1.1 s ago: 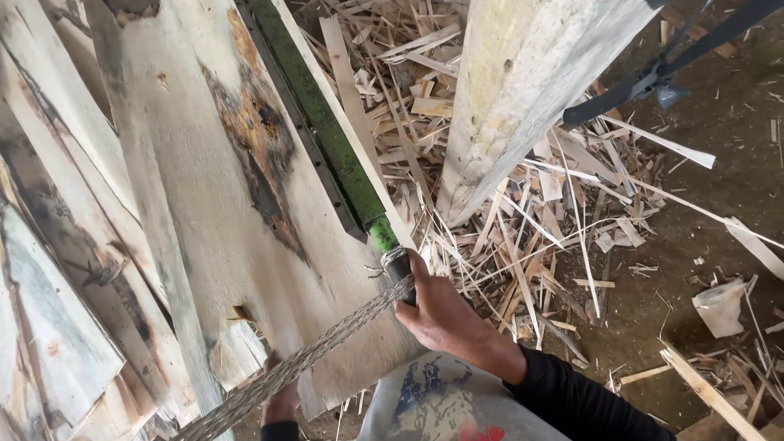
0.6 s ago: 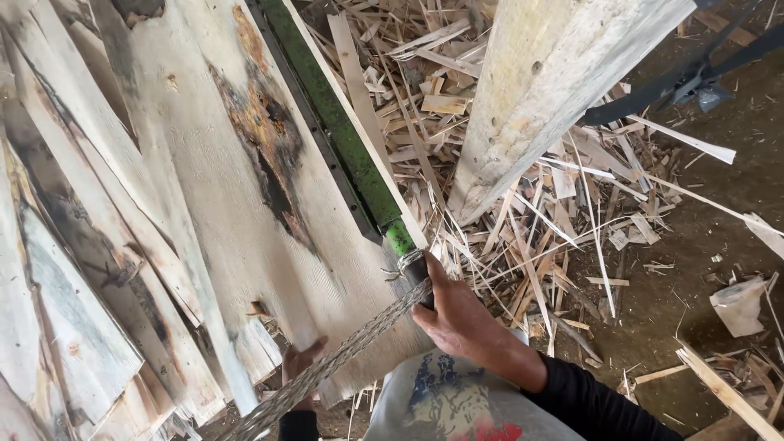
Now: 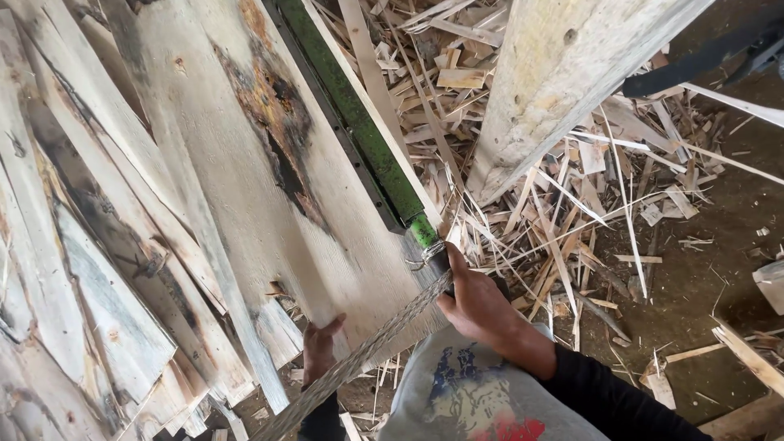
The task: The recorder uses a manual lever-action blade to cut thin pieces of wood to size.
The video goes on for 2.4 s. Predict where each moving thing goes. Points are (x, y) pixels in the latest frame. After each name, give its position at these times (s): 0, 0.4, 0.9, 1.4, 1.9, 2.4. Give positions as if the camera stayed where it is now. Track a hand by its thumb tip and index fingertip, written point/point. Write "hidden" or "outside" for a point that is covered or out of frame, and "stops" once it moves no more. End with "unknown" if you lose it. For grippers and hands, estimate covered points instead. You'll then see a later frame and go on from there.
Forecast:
green lever blade with black handle: (364, 132) (373, 134) (385, 146) (375, 122) (367, 113) (355, 125)
wide wood veneer sheet with dark knot: (292, 172) (296, 174) (301, 178) (311, 173) (326, 164) (308, 161)
left hand: (343, 318)/(336, 310) (342, 316)/(336, 312) (342, 311)/(343, 306) (355, 307)/(347, 298) (360, 305)/(355, 298) (348, 307)/(342, 293)
right hand: (442, 297)/(455, 241) (440, 297)/(453, 242) (449, 284)/(457, 248) (445, 277)/(450, 239) (439, 275)/(445, 235) (427, 287)/(432, 236)

